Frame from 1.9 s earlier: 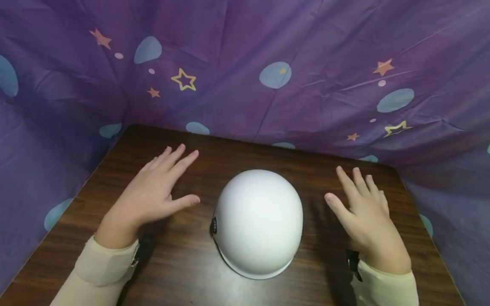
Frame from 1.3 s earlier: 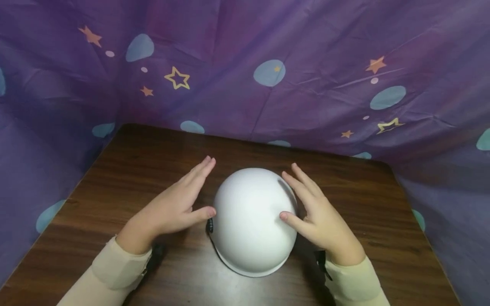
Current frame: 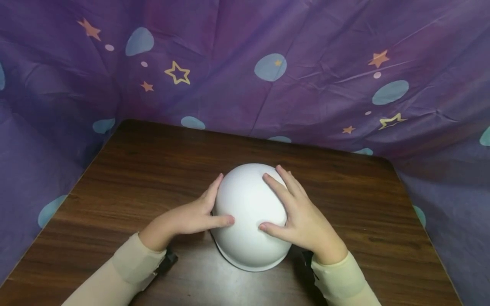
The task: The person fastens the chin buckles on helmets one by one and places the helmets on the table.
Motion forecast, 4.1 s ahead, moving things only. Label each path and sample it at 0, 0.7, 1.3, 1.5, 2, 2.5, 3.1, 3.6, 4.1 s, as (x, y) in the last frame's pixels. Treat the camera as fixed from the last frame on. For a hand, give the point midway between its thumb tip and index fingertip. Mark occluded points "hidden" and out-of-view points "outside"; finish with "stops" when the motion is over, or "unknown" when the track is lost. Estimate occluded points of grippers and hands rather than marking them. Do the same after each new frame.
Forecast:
white helmet with chin strap: (253, 217) (252, 217) (252, 216) (252, 217) (251, 214) (248, 210) (251, 207) (252, 204) (255, 206)
left hand: (234, 191) (234, 197) (235, 197) (235, 197) (234, 194) (233, 193) (243, 205) (249, 220) (257, 232)
right hand: (269, 200) (259, 207) (254, 211) unknown

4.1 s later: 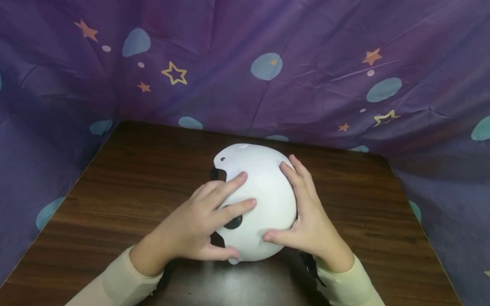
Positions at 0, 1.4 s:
left hand: (255, 228) (240, 209)

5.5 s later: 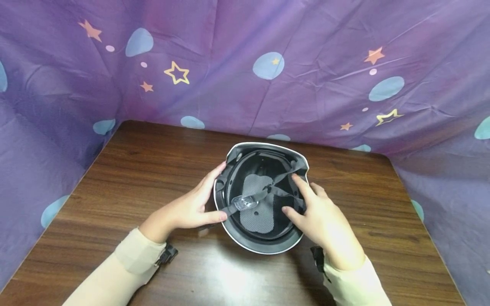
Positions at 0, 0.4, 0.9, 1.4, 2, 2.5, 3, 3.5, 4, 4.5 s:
left hand: (233, 186) (235, 186) (232, 185) (235, 181) (224, 169) (215, 163) (201, 159) (190, 154) (214, 177) (233, 184)
right hand: (294, 188) (252, 216) (234, 232) (246, 234) (255, 223) (274, 212) (280, 201) (279, 195) (279, 196) (272, 198)

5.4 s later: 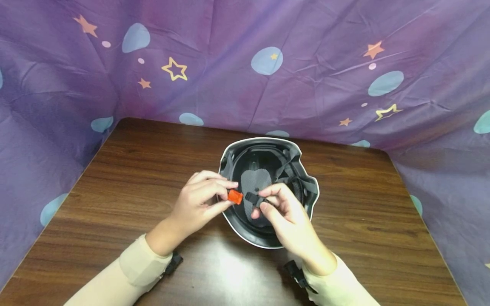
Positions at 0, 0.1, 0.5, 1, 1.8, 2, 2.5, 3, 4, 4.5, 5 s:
left hand: (238, 200) (239, 200) (240, 200) (242, 202) (243, 206) (245, 208) (246, 209) (246, 207) (246, 198) (226, 176) (220, 166)
right hand: (268, 199) (267, 200) (268, 202) (264, 203) (263, 203) (261, 205) (259, 206) (255, 206) (241, 219) (236, 219) (245, 214)

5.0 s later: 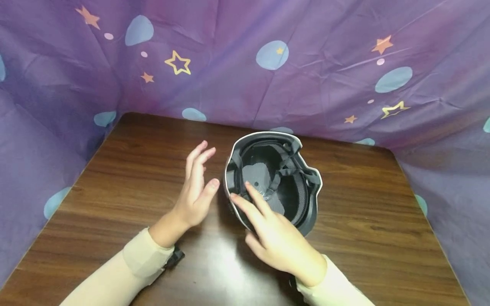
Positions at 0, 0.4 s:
white helmet with chin strap: (273, 185) (253, 183)
right hand: (248, 211) (259, 198)

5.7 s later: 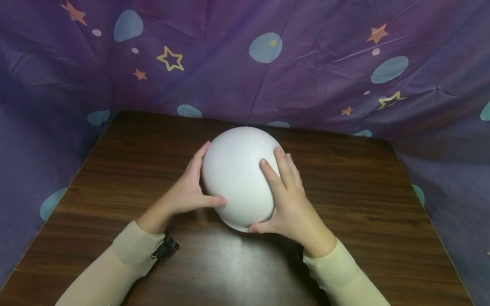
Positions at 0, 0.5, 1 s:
left hand: (226, 168) (227, 172) (230, 177)

